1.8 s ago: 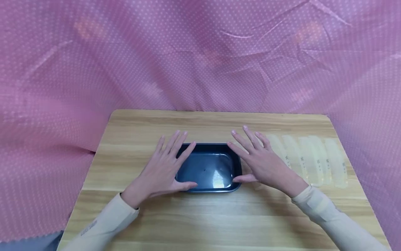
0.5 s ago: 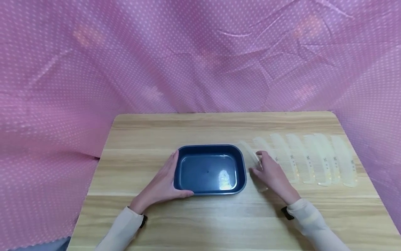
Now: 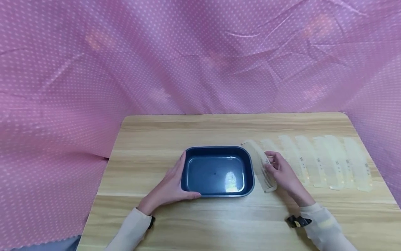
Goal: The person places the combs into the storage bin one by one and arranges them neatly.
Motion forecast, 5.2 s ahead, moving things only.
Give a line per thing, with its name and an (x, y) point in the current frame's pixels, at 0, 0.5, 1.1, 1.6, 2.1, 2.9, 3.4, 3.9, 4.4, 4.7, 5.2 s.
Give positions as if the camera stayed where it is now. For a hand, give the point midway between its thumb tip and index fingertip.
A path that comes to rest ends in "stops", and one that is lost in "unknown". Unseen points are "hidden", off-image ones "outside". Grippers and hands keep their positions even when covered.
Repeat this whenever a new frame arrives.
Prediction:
translucent cream comb: (261, 165) (261, 156) (243, 156) (227, 160) (216, 166) (213, 180) (212, 183) (211, 184) (211, 184) (214, 184) (214, 184)
right hand: (261, 159) (264, 151) (249, 150) (232, 155) (221, 161) (215, 172) (213, 177) (212, 180) (211, 177) (213, 172) (225, 163)

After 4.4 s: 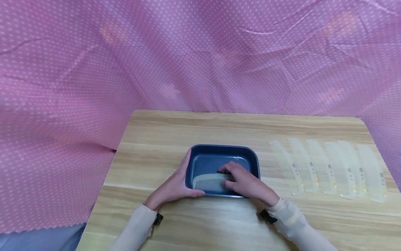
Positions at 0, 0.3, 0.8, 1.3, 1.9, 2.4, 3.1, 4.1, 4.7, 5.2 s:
translucent cream comb: (287, 166) (287, 166) (287, 166) (287, 166) (287, 166) (287, 166) (283, 158) (283, 162) (279, 163) (278, 161)
right hand: (217, 176) (219, 171) (232, 163) (248, 158) (267, 153) (275, 158) (284, 161) (281, 159) (283, 154) (280, 153)

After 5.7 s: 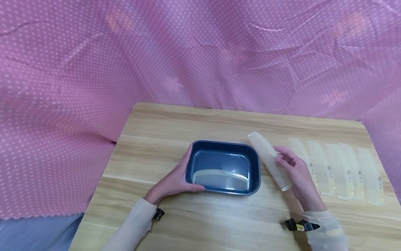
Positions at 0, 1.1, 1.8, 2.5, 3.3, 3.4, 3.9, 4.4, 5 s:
translucent cream comb: (271, 160) (250, 162) (237, 158) (223, 162) (216, 177) (216, 179) (216, 178) (217, 178) (222, 179)
right hand: (270, 152) (251, 153) (239, 151) (226, 156) (217, 169) (217, 170) (218, 172) (217, 170) (220, 162)

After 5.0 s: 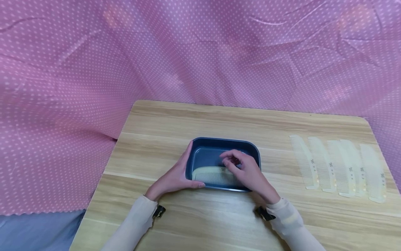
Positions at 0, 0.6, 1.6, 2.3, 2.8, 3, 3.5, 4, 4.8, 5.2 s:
translucent cream comb: (305, 162) (305, 162) (305, 162) (305, 162) (305, 162) (305, 162) (305, 162) (304, 150) (300, 153) (292, 154)
right hand: (219, 160) (236, 152) (280, 148) (297, 152) (298, 155) (299, 156) (303, 156) (301, 156) (300, 152) (296, 151)

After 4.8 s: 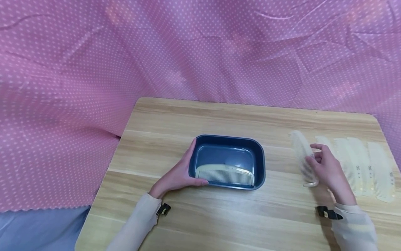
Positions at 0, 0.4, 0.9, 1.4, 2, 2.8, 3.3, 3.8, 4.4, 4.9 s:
translucent cream comb: (305, 158) (299, 158) (293, 152) (283, 150) (274, 152) (254, 155) (241, 154) (234, 155) (224, 160) (221, 170)
right hand: (305, 150) (301, 150) (295, 145) (286, 144) (277, 145) (257, 146) (246, 147) (237, 149) (227, 155) (222, 161)

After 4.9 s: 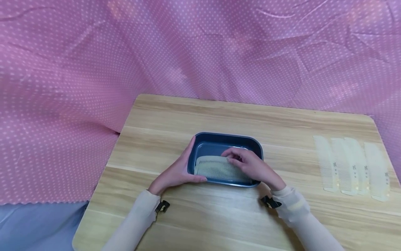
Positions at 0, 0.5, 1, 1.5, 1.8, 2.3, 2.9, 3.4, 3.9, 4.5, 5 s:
right hand: (222, 159) (220, 163) (219, 164) (225, 152) (231, 147) (237, 144) (254, 143) (267, 143) (281, 142) (297, 147) (303, 152)

